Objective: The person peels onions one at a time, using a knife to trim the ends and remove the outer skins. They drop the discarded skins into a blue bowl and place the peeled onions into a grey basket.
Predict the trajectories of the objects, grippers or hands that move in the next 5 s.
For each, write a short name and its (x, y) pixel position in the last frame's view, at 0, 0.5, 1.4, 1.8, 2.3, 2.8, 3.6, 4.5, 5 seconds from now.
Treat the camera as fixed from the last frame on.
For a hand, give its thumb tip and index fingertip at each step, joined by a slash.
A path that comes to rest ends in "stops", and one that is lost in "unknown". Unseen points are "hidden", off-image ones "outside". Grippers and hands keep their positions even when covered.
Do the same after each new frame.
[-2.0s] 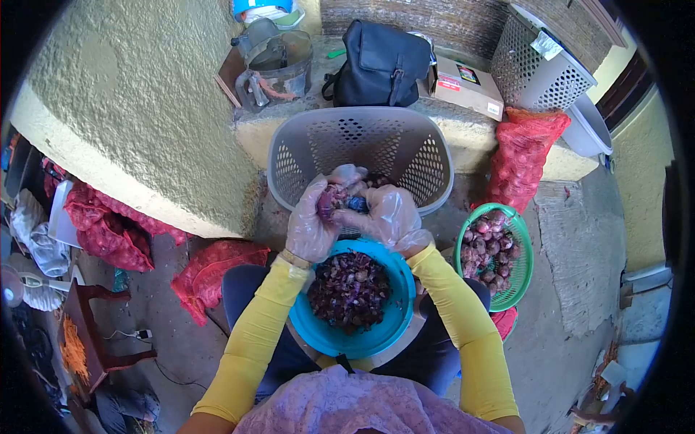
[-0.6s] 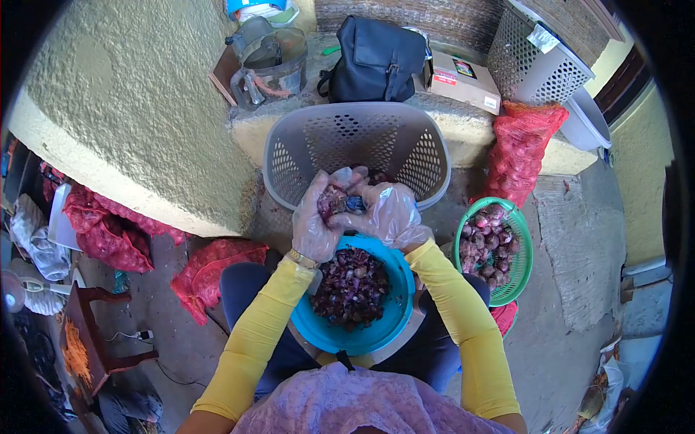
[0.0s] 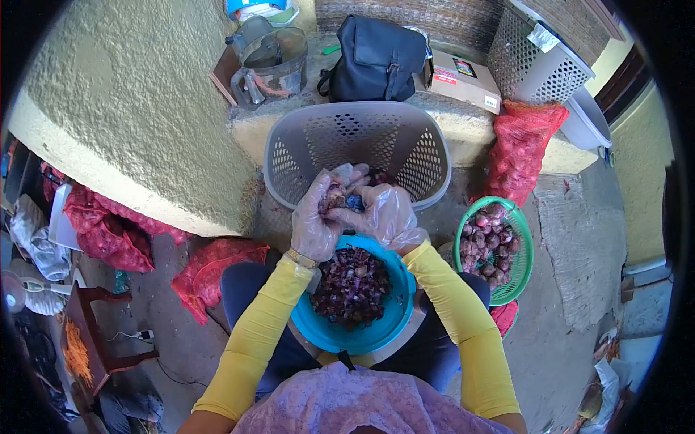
red onion: (332, 200) (322, 196) (321, 185) (323, 184) (326, 176) (318, 186) (342, 193) (345, 187) (333, 183)
knife with dark blue handle: (353, 202) (346, 201) (362, 245) (365, 218) (382, 176) (379, 184) (377, 185) (374, 186) (379, 182)
left hand: (321, 175)/(348, 171) (305, 176)/(323, 168) (306, 172)/(318, 160) (315, 187)/(319, 156) (310, 177)/(326, 152) (291, 166)/(329, 169) (357, 215)/(352, 171) (362, 214)/(342, 156) (338, 197)/(326, 157)
right hand: (335, 216)/(352, 199) (326, 203)/(337, 213) (352, 261)/(375, 244) (367, 235)/(381, 220) (387, 194)/(376, 180) (371, 199)/(370, 185) (357, 193)/(356, 183) (369, 187)/(353, 182) (383, 173)/(361, 174)

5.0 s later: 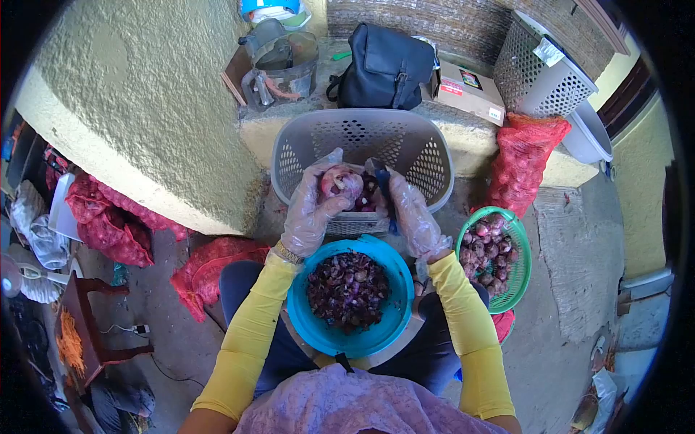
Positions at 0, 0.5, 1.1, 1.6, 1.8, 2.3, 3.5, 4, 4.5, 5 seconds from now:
red onion: (341, 186) (341, 183) (343, 189) (340, 195) (338, 195) (341, 200) (345, 196) (349, 197) (343, 195) (337, 206)
knife with dark blue handle: (386, 187) (369, 194) (365, 202) (357, 199) (353, 202) (356, 203) (418, 199) (393, 200) (395, 198) (381, 201)
left hand: (345, 200)/(335, 160) (338, 190)/(337, 158) (334, 180)/(344, 163) (315, 178)/(346, 177) (309, 178)/(342, 177) (319, 178)/(344, 182) (335, 179)/(352, 172) (346, 187)/(352, 176) (348, 196)/(351, 182) (329, 181)/(343, 182)
right hand: (390, 178)/(369, 179) (372, 206)/(363, 174) (362, 210)/(379, 192) (354, 211)/(373, 196) (349, 214)/(367, 199) (357, 215)/(373, 198) (391, 219)/(387, 218) (370, 221)/(376, 207) (367, 218)/(369, 204) (353, 210)/(355, 203)

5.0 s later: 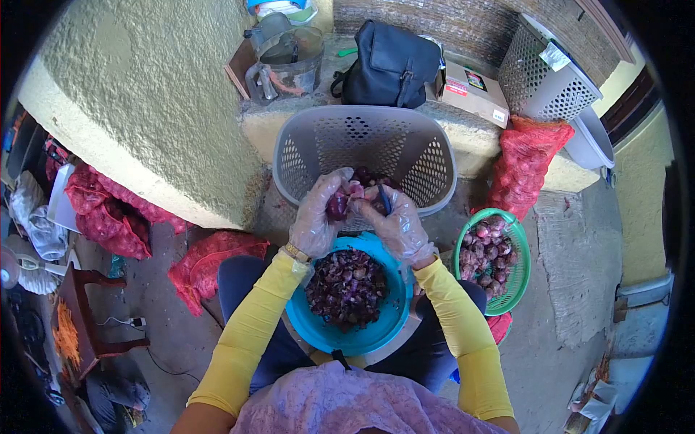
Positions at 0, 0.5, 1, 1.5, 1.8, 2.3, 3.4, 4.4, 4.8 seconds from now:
red onion: (340, 203) (326, 199) (341, 204) (354, 192) (353, 192) (348, 193) (351, 201) stops
knife with dark blue handle: (384, 199) (381, 215) (379, 199) (387, 194) (390, 196) (392, 195) (390, 215) (379, 215) (384, 193)
left hand: (333, 177)/(346, 179) (319, 174)/(333, 172) (322, 176)/(345, 175) (337, 184)/(359, 174) (354, 203)/(356, 170) (355, 215)/(356, 173) (362, 212)/(360, 185) (364, 213)/(357, 182) (362, 218)/(362, 188)
right hand: (356, 207)/(358, 200) (356, 236)/(359, 221) (355, 200)/(349, 192) (352, 202)/(356, 179) (359, 212)/(362, 179) (362, 215)/(366, 179) (390, 234)/(388, 220) (375, 230)/(381, 225) (360, 204)/(374, 197)

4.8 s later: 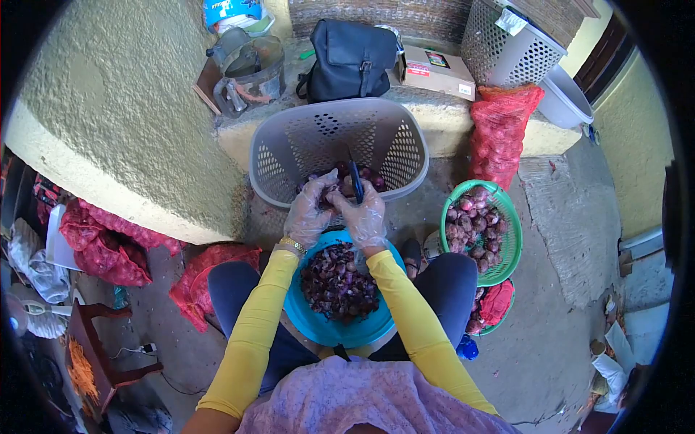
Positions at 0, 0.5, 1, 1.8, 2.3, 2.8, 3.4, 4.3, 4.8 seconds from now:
knife with dark blue handle: (355, 179) (356, 176) (363, 211) (354, 194) (361, 194) (357, 186) (353, 206) (342, 205) (340, 206)
right hand: (333, 193)/(346, 185) (341, 184)/(345, 176) (345, 227)/(352, 224) (337, 200)/(340, 191) (336, 205)/(341, 198) (340, 197)/(343, 192) (351, 224)/(354, 211) (345, 224)/(351, 223) (343, 225)/(350, 224)

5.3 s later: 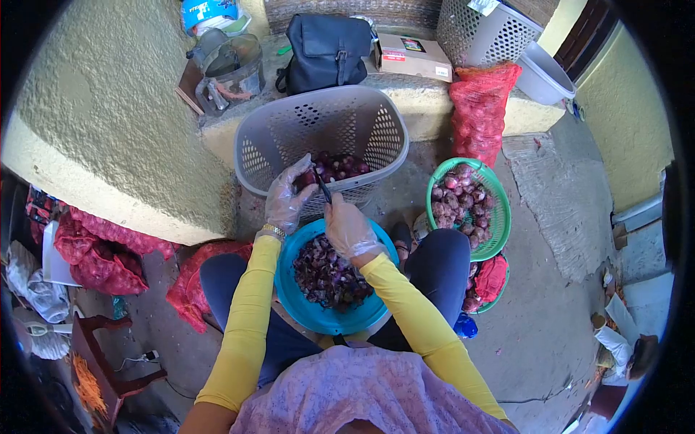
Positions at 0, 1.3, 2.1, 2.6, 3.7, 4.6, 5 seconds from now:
knife with dark blue handle: (323, 187) (326, 194) (320, 201) stops
left hand: (316, 189)/(309, 163) (316, 191)/(308, 163) (314, 199)/(307, 173) (315, 197)/(308, 170) (305, 191)/(296, 168) stops
right hand: (327, 206)/(334, 206) (328, 214)/(335, 213) (322, 220)/(331, 220) (322, 225)/(330, 225) (324, 228)/(332, 229) (318, 223)/(326, 222) (320, 220)/(327, 221)

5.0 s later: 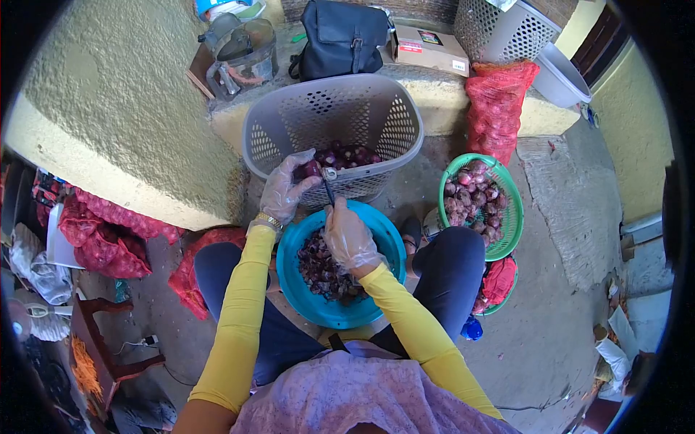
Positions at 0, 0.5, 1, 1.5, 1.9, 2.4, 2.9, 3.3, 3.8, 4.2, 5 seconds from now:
right hand: (328, 208)/(336, 210) (328, 209)/(336, 212) (327, 207)/(335, 209) (326, 208)/(333, 210) (328, 209)/(336, 211) (329, 209)/(334, 212) (332, 225)/(330, 223) (335, 221)/(334, 222) (325, 203)/(332, 206) (322, 204)/(330, 206) (320, 201)/(327, 202)

